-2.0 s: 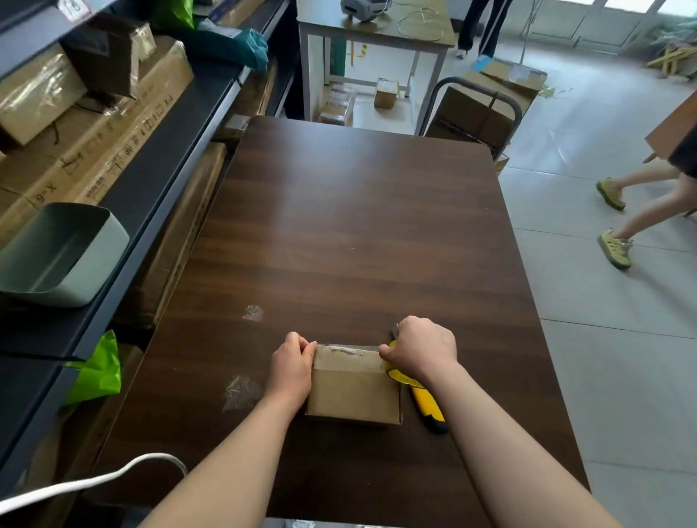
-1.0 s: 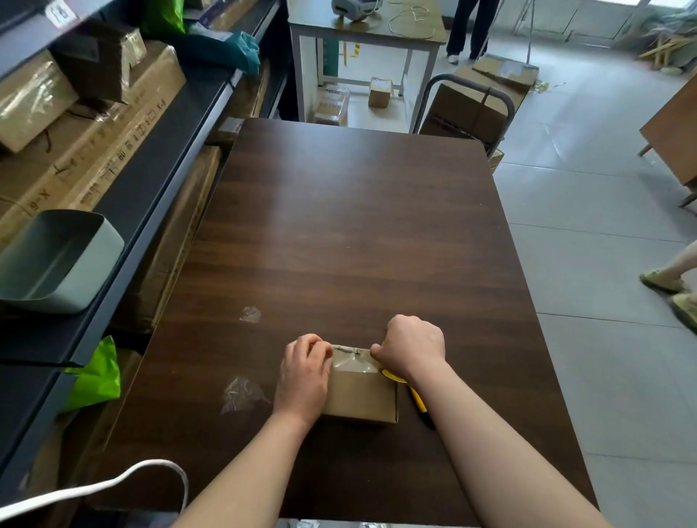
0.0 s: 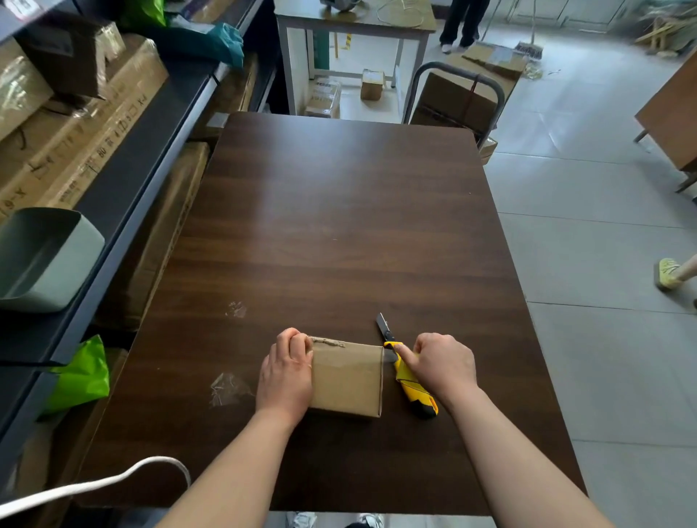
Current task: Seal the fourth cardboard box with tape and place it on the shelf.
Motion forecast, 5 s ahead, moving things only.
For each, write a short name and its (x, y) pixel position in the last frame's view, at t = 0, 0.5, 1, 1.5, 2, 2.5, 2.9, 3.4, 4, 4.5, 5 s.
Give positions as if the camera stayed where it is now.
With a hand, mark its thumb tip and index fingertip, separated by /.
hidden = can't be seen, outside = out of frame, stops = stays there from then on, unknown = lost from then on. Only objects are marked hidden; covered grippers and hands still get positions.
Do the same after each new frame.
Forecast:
small cardboard box: (340, 377) (343, 377) (318, 330) (316, 329) (317, 332) (323, 339) (326, 342) (313, 328) (312, 332) (346, 328) (346, 328)
yellow tape roll: (405, 371) (402, 375) (375, 371) (369, 397) (358, 411) (356, 411) (360, 403) (364, 407) (373, 429) (363, 426) (356, 430)
left hand: (312, 349)/(306, 339) (325, 351)/(318, 337) (331, 335)/(327, 301) (330, 331)/(326, 297) (333, 338)/(325, 299) (340, 340)/(334, 289) (343, 338)/(331, 282) (341, 354)/(340, 315) (331, 369)/(323, 360) (351, 394)/(343, 377) (357, 384)/(353, 381)
right hand: (397, 339)/(416, 352) (396, 340)/(414, 354) (375, 342)/(382, 363) (364, 354)/(373, 381) (354, 376)/(364, 403) (353, 377)/(364, 403) (360, 373)/(367, 398) (362, 389)/(368, 398) (372, 408)/(380, 427) (377, 380)/(393, 391) (407, 380)/(423, 356)

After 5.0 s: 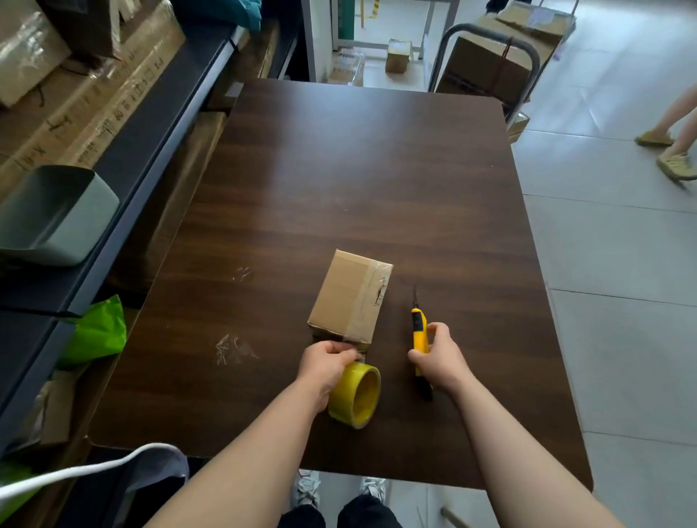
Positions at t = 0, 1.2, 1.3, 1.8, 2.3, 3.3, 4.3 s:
small cardboard box: (351, 297) (351, 297) (351, 297) (344, 294) (337, 287) (299, 306) (296, 298)
yellow tape roll: (355, 395) (345, 390) (346, 390) (331, 398) (304, 379) (265, 317) (364, 304)
yellow and black utility knife: (420, 343) (448, 364) (437, 348) (417, 353) (397, 357) stops
left hand: (358, 351)/(355, 349) (352, 346)/(341, 346) (352, 347)/(340, 346) (336, 354)/(325, 353) (311, 338)/(310, 339) (249, 277)/(243, 278) (274, 237)/(269, 243)
right hand: (410, 351)/(428, 329) (430, 351)/(445, 351) (426, 349)/(442, 348) (358, 330)/(361, 296) (345, 337)/(348, 291) (310, 303)/(316, 282) (353, 277)/(373, 302)

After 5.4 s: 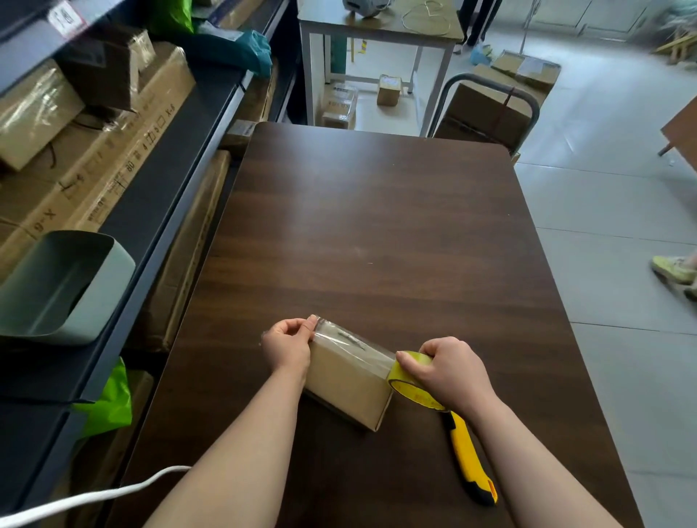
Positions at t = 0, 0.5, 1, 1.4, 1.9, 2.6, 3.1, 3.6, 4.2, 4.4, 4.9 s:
small cardboard box: (346, 376) (348, 377) (355, 381) (360, 382) (362, 381) (359, 387) (364, 386) (352, 375) (338, 360) (332, 358) (308, 342)
yellow tape roll: (417, 381) (419, 380) (418, 383) (434, 402) (426, 411) (421, 413) (419, 413) (414, 385) (397, 380) (387, 373) (357, 363)
left hand: (315, 317)/(311, 325) (315, 321)/(308, 329) (326, 342)/(316, 319) (320, 355)/(318, 320) (323, 352)/(319, 319) (367, 362)/(364, 344) (367, 363)/(365, 325) (373, 386)/(335, 323) (338, 360)/(309, 311) (330, 356)/(306, 310) (292, 336)/(279, 298)
right hand: (397, 349)/(415, 366) (396, 348)/(414, 364) (395, 350)/(412, 364) (414, 367)/(438, 390) (411, 374)/(428, 398) (407, 374)/(422, 397) (406, 375)/(422, 401) (410, 352)/(437, 388) (380, 346)/(413, 373) (370, 343)/(403, 369) (340, 325)/(368, 353)

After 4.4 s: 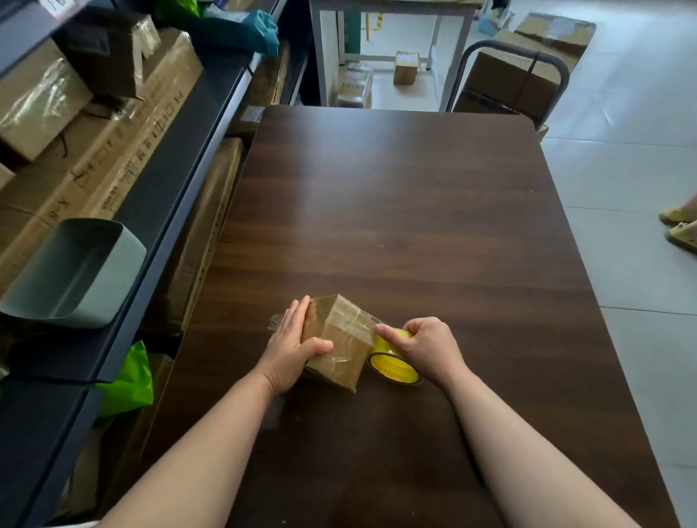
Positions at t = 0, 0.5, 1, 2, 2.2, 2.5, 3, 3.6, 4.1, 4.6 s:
small cardboard box: (335, 341) (311, 324) (320, 320) (328, 338) (324, 338) (325, 338) (337, 324) (331, 321) (299, 303) (330, 314)
yellow tape roll: (394, 357) (363, 346) (376, 329) (410, 354) (403, 356) (389, 357) (397, 318) (392, 333) (350, 322) (378, 303)
left hand: (333, 339)/(311, 293) (295, 319)/(282, 281) (320, 328)/(279, 271) (307, 339)/(292, 309) (304, 339)/(289, 312) (332, 337)/(288, 295) (350, 332)/(301, 290) (329, 325)/(302, 290) (285, 304)/(265, 272) (334, 317)/(291, 270)
right hand: (376, 325)/(411, 352) (345, 307)/(374, 336) (367, 297)/(397, 324) (393, 324)/(417, 347) (386, 324)/(408, 345) (374, 322)/(390, 334) (384, 296)/(414, 318) (374, 312)/(405, 330) (332, 292)/(358, 314) (368, 276)/(396, 299)

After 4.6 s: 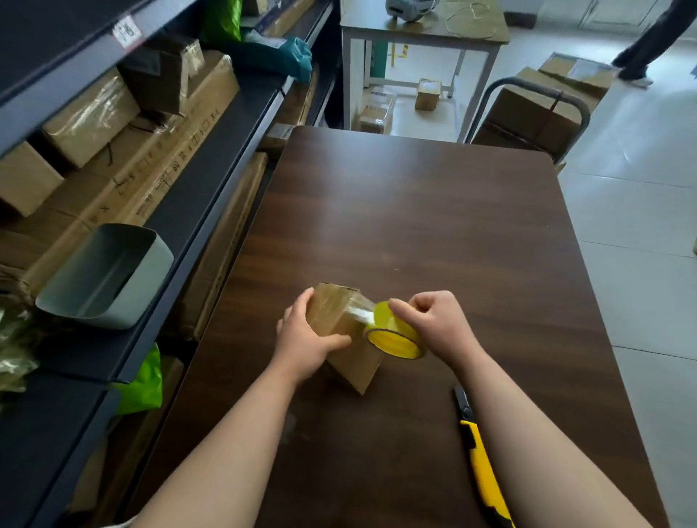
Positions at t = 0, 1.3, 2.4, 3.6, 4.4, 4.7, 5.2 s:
small cardboard box: (346, 335) (340, 345) (335, 341) (338, 344) (337, 350) stops
yellow tape roll: (395, 330) (418, 359) (387, 383) (398, 416) (397, 424) (398, 423) (385, 438)
yellow and black utility knife: (481, 463) (481, 463) (481, 463) (481, 463) (481, 463) (481, 463) (480, 416)
left hand: (351, 339)/(311, 290) (322, 336)/(304, 304) (333, 338)/(302, 306) (333, 336)/(317, 303) (357, 401)/(349, 414) (386, 402)/(368, 388) (381, 403)/(377, 402)
right hand: (387, 302)/(414, 327) (389, 322)/(421, 345) (381, 333)/(401, 370) (401, 397)/(413, 432) (407, 405)/(403, 422) (428, 411)/(437, 414) (457, 405)/(450, 389)

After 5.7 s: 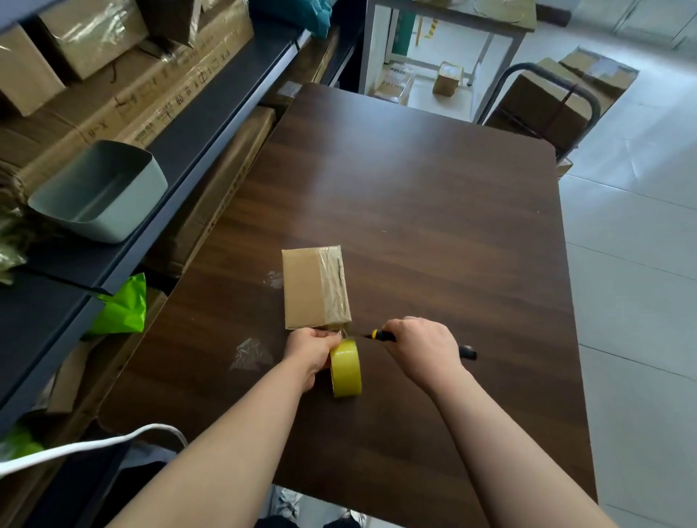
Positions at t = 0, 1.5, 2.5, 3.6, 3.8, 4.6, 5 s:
small cardboard box: (316, 287) (313, 285) (346, 357) (350, 357) (353, 357) (353, 355) (336, 347)
yellow tape roll: (345, 368) (234, 355) (208, 360) stops
yellow and black utility knife: (414, 342) (410, 372) (410, 372) (410, 372) (410, 372) (410, 372) hidden
left hand: (344, 338)/(339, 337) (232, 324)/(214, 309) (293, 328)/(289, 321) (312, 322)/(310, 317) (314, 322)/(313, 319) (306, 317)/(308, 324) (290, 316)/(303, 316)
right hand: (389, 332)/(384, 327) (332, 308)/(330, 287) (389, 398)/(371, 314) (351, 294)/(359, 292) (354, 296)/(356, 298) (386, 299)/(371, 288) (370, 304)/(375, 320)

